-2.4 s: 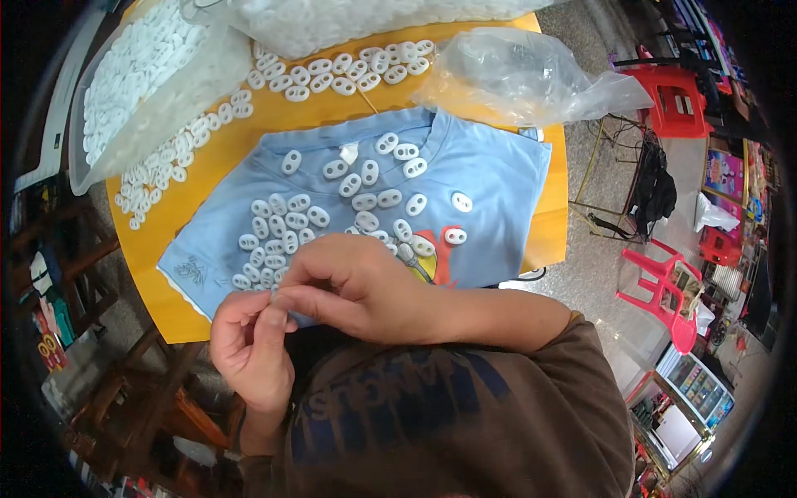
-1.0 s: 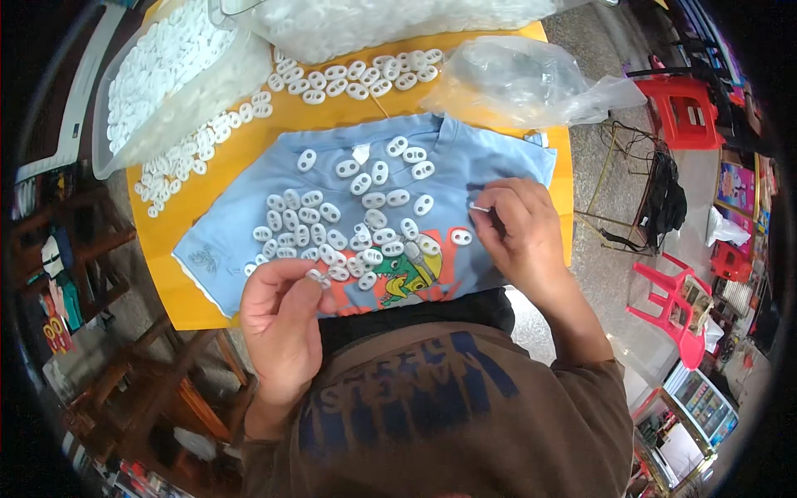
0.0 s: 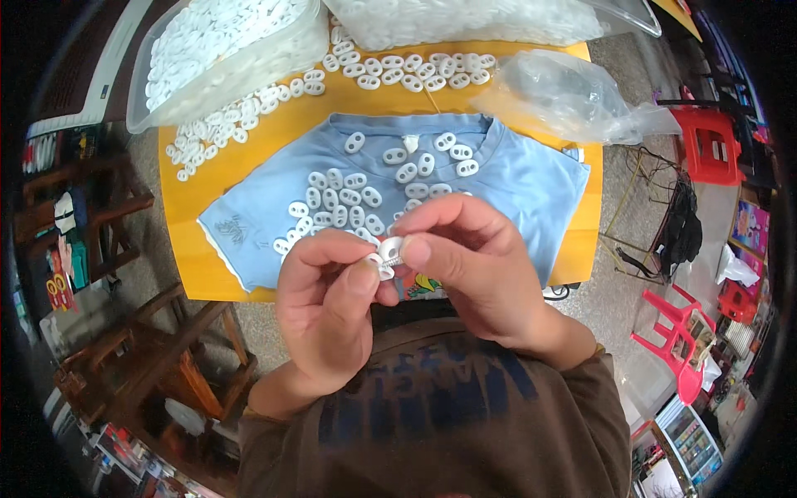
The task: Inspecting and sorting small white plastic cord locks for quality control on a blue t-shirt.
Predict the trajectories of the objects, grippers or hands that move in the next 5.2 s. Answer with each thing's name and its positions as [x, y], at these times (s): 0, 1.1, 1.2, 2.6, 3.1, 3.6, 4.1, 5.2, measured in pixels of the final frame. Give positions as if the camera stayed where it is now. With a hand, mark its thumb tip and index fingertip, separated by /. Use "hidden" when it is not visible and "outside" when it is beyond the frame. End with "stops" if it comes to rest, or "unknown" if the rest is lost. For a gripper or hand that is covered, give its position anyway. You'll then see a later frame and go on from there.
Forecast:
white cord lock plunger: [381, 266] [390, 264] [389, 265] [409, 285] [409, 284] [408, 282] [361, 311] hidden
white oval cord lock: [392, 250] [401, 247] [399, 248] [412, 269] [412, 272] [408, 276] [360, 300] hidden
left hand: [361, 269]/[358, 248] [371, 270]/[362, 254] [372, 272]/[362, 256] [401, 302]/[391, 251] [411, 301]/[393, 265] [409, 296]/[391, 262] [358, 317]/[331, 289] [260, 277]/[253, 261]
right hand: [417, 242]/[403, 227] [411, 269]/[418, 247] [409, 271]/[416, 249] [413, 305]/[401, 257] [424, 300]/[392, 256] [427, 292]/[379, 263] [424, 307]/[410, 253] [504, 219]/[504, 209]

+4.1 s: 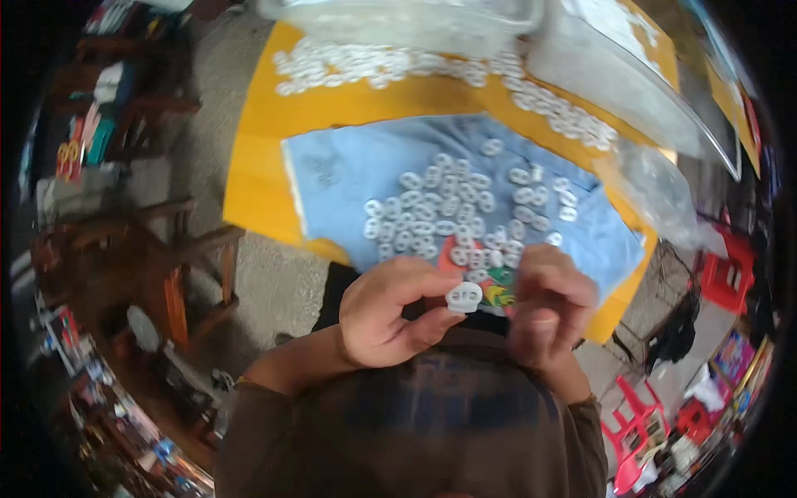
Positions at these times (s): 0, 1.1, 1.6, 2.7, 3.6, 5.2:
white oval cord lock: [464, 295] hidden hidden [510, 159] stops
left hand: [449, 310]/[448, 275] [344, 231]/[349, 212] [515, 177]/[533, 164] [472, 220]/[495, 202] [499, 244]/[515, 229] [495, 289]/[509, 257]
right hand: [533, 321]/[544, 273] [575, 270]/[578, 262] [570, 268]/[577, 261] [602, 267]/[600, 257] [599, 267]/[598, 257] [528, 276]/[531, 267]

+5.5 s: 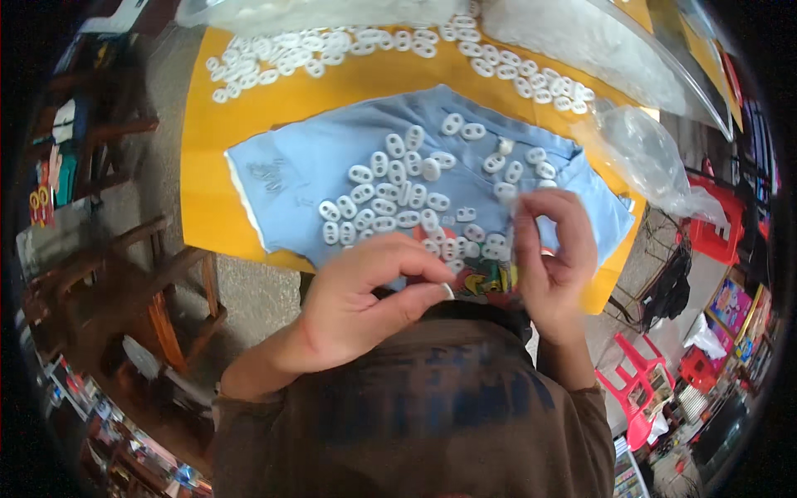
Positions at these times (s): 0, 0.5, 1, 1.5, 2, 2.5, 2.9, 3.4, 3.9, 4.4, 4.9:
white cord lock plunger: [447, 291] [392, 262] [387, 273] [380, 279] [323, 260] [277, 213] [274, 212] [307, 246] [375, 265] [389, 267] [390, 272]
white oval cord lock shell: [490, 227] [500, 177] stops
left hand: [434, 296]/[442, 273] [371, 266]/[372, 244] [369, 270]/[375, 252] [365, 287]/[365, 253] [314, 269]/[312, 253] [275, 221]/[266, 211] [275, 221]/[263, 209] [302, 253]/[295, 235] [365, 275]/[367, 250] [374, 273]/[380, 250] [376, 282]/[381, 260]
right hand: [524, 215]/[529, 202] [400, 282]/[398, 266] [416, 271]/[400, 260] [400, 296]/[389, 275] [362, 271]/[347, 261] [331, 219]/[330, 212] [325, 203]/[324, 193] [350, 251]/[345, 237] [402, 274]/[402, 246] [416, 277]/[412, 266] [412, 288]/[415, 272]

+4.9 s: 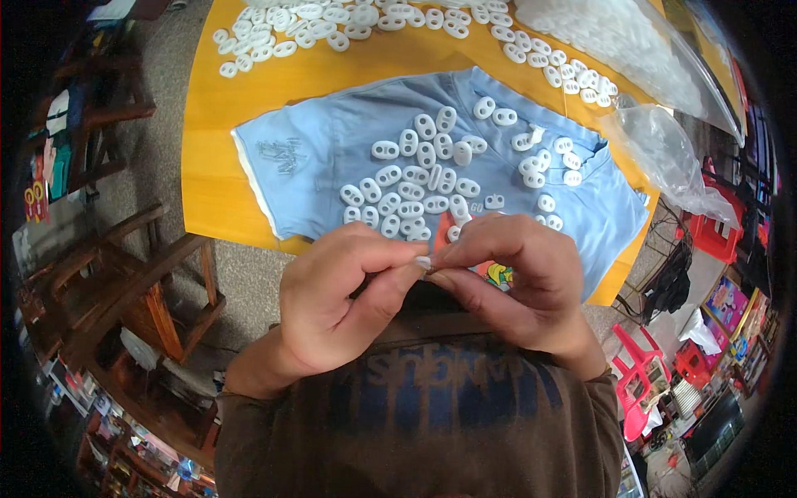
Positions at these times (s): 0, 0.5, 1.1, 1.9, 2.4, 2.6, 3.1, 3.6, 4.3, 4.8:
white cord lock plunger: [423, 261] [426, 269] [381, 251] [443, 246] [540, 276] [541, 275] [541, 278] [542, 275] stops
white oval cord lock: [554, 223] [554, 223] [554, 223] [569, 244] [584, 265] [582, 269] [579, 277] [579, 268] [563, 266] [562, 262]
left hand: [407, 272]/[416, 249] [411, 275]/[418, 256] [373, 255]/[379, 240] [430, 241]/[436, 231] [526, 283]/[539, 251] [527, 281]/[538, 249] [531, 280]/[536, 252] [529, 280]/[545, 254] [522, 274]/[537, 251] [527, 278]/[540, 252]
right hand: [448, 278]/[455, 262] [451, 281]/[457, 271] [426, 280]/[429, 254] [559, 247]/[565, 237] [608, 265]/[582, 243] [603, 275]/[587, 241] [583, 295]/[583, 257] [599, 269]/[565, 240] [568, 270]/[558, 241] [573, 271]/[565, 251]

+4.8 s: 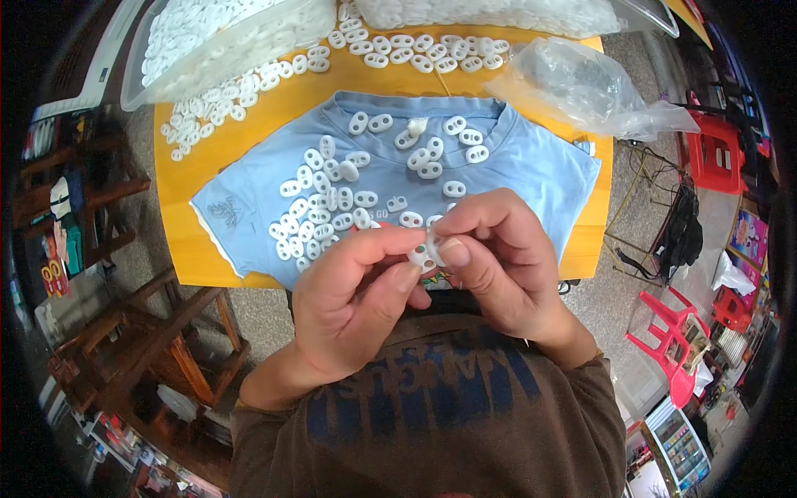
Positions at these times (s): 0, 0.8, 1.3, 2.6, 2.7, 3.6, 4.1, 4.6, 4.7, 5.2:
white cord lock plunger: [422, 259] [425, 273] [444, 291] [437, 275] [436, 275] [448, 288] [426, 284] [415, 295] [416, 295] hidden
white oval cord lock: [436, 245] [438, 260] [450, 277] [442, 264] [441, 264] [451, 279] [429, 276] [419, 287] [419, 287] hidden
left hand: [412, 270]/[417, 241] [411, 286]/[423, 233] [437, 310]/[424, 254] [427, 294]/[413, 256] [427, 293]/[412, 253] [433, 307]/[426, 269] [413, 295]/[403, 271] [397, 306]/[388, 275] [397, 309]/[391, 279] [381, 304]/[379, 273]
right hand: [450, 251]/[440, 232] [428, 289]/[425, 235] [456, 316]/[439, 255] [455, 284]/[430, 248] [456, 283]/[431, 246] [456, 309]/[437, 254] [433, 305]/[411, 257] [403, 314]/[402, 270] [405, 314]/[404, 271] [395, 331]/[368, 271]

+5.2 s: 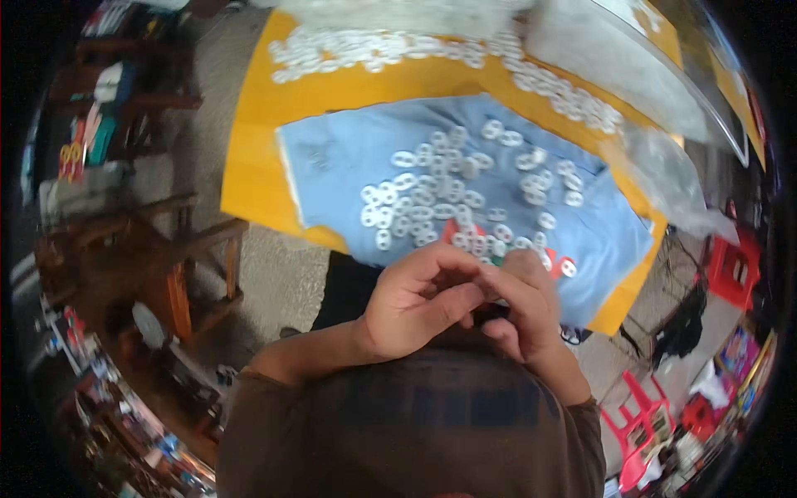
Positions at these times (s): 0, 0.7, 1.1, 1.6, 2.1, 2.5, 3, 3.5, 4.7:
white cord lock plunger: [497, 214] [497, 214] [497, 214] [498, 218] [462, 225] [435, 226] [379, 188] [301, 169] [309, 168]
left hand: [469, 299]/[476, 270] [261, 255]/[254, 245] [320, 250]/[321, 234] [477, 223]/[498, 206] [445, 230]/[461, 214] [420, 233]/[433, 217] [370, 195]/[374, 178] [297, 179]/[294, 162] [304, 179]/[300, 160]
right hand: [475, 328]/[481, 265] outside/[330, 466] [608, 434]/[471, 411] [559, 327]/[567, 310] [531, 290]/[543, 269] [530, 264]/[535, 246] [507, 248]/[515, 221] [411, 190]/[388, 159] [356, 167]/[362, 151]

